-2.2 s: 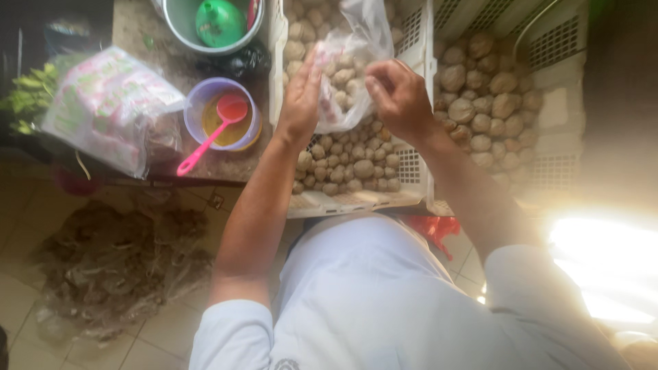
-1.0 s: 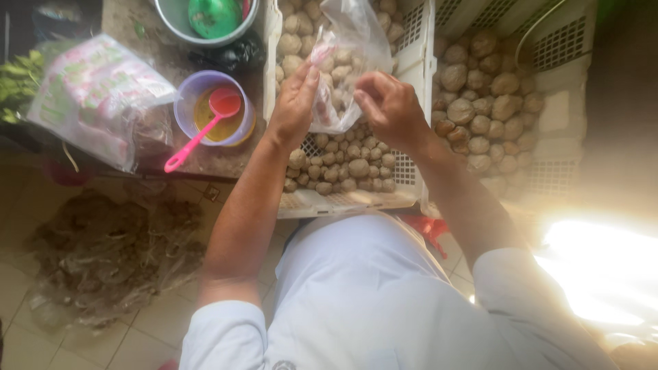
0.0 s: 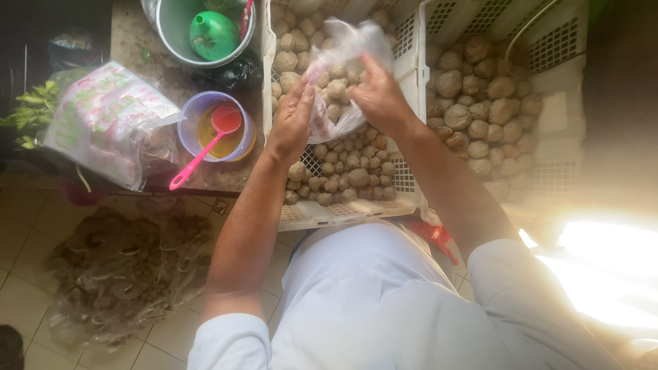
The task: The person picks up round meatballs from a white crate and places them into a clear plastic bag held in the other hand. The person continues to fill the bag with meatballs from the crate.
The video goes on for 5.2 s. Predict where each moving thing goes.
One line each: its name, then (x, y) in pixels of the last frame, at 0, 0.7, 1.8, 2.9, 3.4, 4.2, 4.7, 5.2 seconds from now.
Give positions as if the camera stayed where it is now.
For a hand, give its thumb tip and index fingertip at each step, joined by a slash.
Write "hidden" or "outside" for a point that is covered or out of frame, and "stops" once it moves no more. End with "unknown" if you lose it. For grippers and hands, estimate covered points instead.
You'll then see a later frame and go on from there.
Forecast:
round beige meatball: hidden hidden hidden hidden hidden (310, 196) (323, 156) (337, 112)
right hand: (349, 86)/(358, 55) (350, 167)/(344, 158) (334, 180)/(323, 171) (350, 123)/(355, 124) (326, 160)/(313, 150) (316, 198)/(310, 191) (312, 199)/(311, 196) (334, 117)/(331, 101)

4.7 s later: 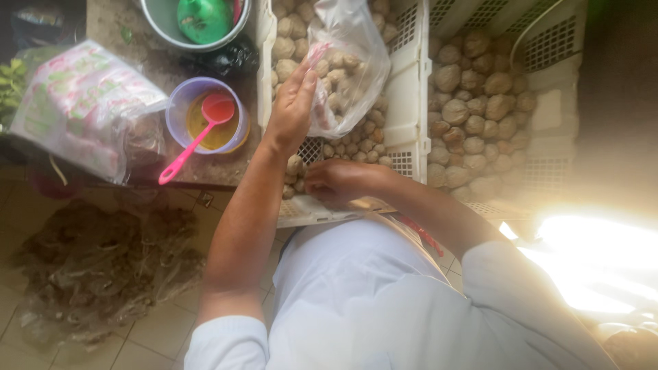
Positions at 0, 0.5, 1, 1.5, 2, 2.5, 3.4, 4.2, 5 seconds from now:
clear plastic bag: (347, 70) (341, 71) (345, 72) (344, 68) (344, 68) (373, 153) (355, 162) (361, 164) (361, 166)
round beige meatball: (320, 151) (337, 105) hidden hidden hidden hidden hidden hidden hidden
left hand: (313, 76)/(321, 52) (307, 76)/(318, 55) (307, 73)/(315, 52) (308, 77)/(317, 56) (314, 84)/(324, 63) (326, 152)/(345, 152) (318, 168)/(329, 151) (335, 176)/(328, 145) (341, 173)/(344, 158)
right hand: (308, 196)/(307, 192) (334, 111)/(331, 94) (367, 142)/(363, 132) (356, 142)/(353, 137) (331, 96)/(332, 61) (410, 167)/(405, 153) (369, 76)/(364, 67) (379, 93)/(372, 79) (394, 149)/(386, 145)

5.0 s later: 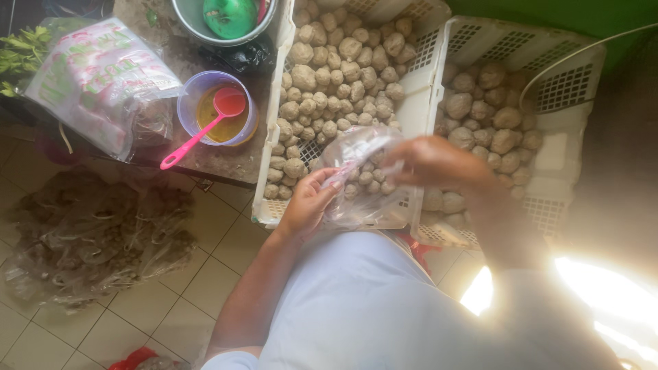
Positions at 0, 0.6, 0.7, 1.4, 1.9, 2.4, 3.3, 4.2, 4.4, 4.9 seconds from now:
clear plastic bag: (362, 179) (363, 178) (367, 179) (360, 177) (354, 179) (361, 180) (361, 178) (359, 177) (358, 180) (350, 170)
left hand: (341, 183)/(347, 168) (329, 177)/(339, 167) (328, 178)/(339, 168) (322, 174)/(336, 161) (318, 173)/(333, 159) (317, 173)/(332, 159) (316, 172)/(329, 159) (317, 171)/(330, 156) (318, 175)/(331, 159) (319, 170)/(330, 149)
right hand: (397, 167)/(390, 162) (381, 106)/(372, 93) (380, 110)/(380, 101) (391, 116)/(389, 108) (363, 186)/(359, 173) (388, 104)/(387, 98) (385, 100)/(383, 92) (330, 86)/(319, 77) (325, 83)/(318, 76) (354, 202)/(352, 198)

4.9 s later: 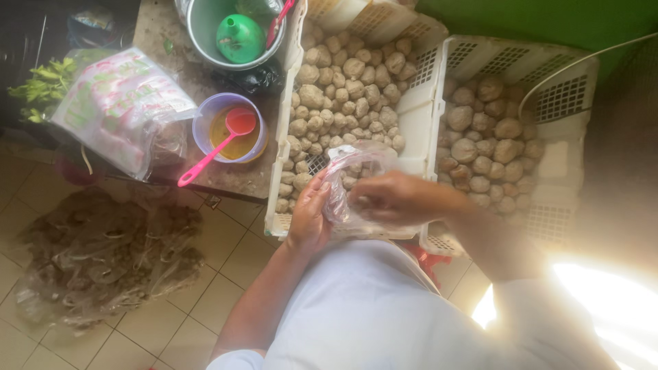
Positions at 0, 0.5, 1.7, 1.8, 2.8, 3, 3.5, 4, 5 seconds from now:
left hand: (329, 184)/(338, 163) (340, 191)/(342, 167) (335, 184)/(345, 180) (335, 184)/(345, 179) (330, 184)/(341, 173) (329, 182)/(340, 169) (328, 184)/(338, 170) (330, 183)/(340, 165) (328, 184)/(336, 164)
right hand: (364, 213)/(361, 209) (346, 106)/(349, 93) (320, 126)/(312, 122) (322, 122)/(317, 119) (344, 123)/(337, 114) (361, 122)/(357, 109) (356, 126)/(355, 119) (367, 143)/(359, 135) (344, 116)/(345, 103)

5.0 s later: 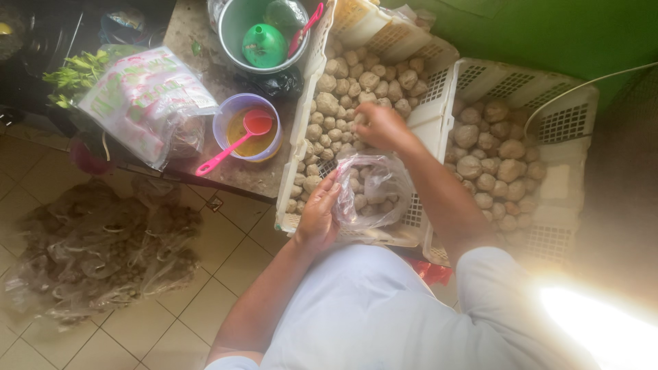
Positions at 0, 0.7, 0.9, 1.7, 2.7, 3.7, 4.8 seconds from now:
left hand: (338, 186)/(346, 168) (342, 188)/(351, 172) (343, 190)/(352, 173) (353, 200)/(358, 197) (361, 203)/(361, 178) (346, 191)/(354, 177) (349, 194)/(356, 189)
right hand: (356, 124)/(358, 112) (370, 137)/(359, 127) (368, 142)/(363, 135) (348, 137)/(344, 121) (415, 212)/(399, 199) (376, 199)/(367, 197) (399, 122)/(397, 113)

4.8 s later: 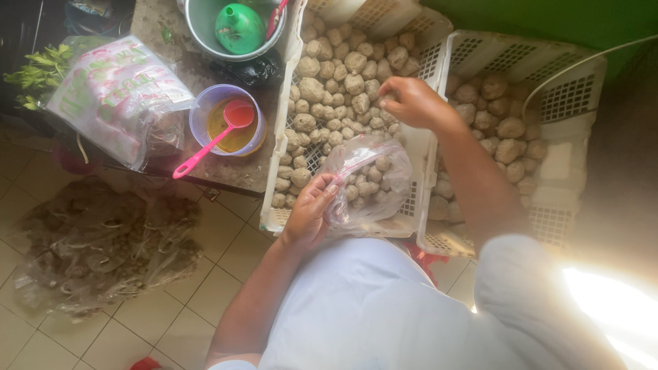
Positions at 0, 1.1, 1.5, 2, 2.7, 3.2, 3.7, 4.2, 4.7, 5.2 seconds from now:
right hand: (388, 105)/(385, 96) (384, 174)/(374, 165) (349, 128)/(340, 113) (342, 129)/(342, 122) (335, 123)/(327, 112) (356, 126)/(355, 125) (350, 113)/(346, 104) (348, 120)/(345, 115) (351, 114)/(348, 108) (342, 107)/(341, 102)

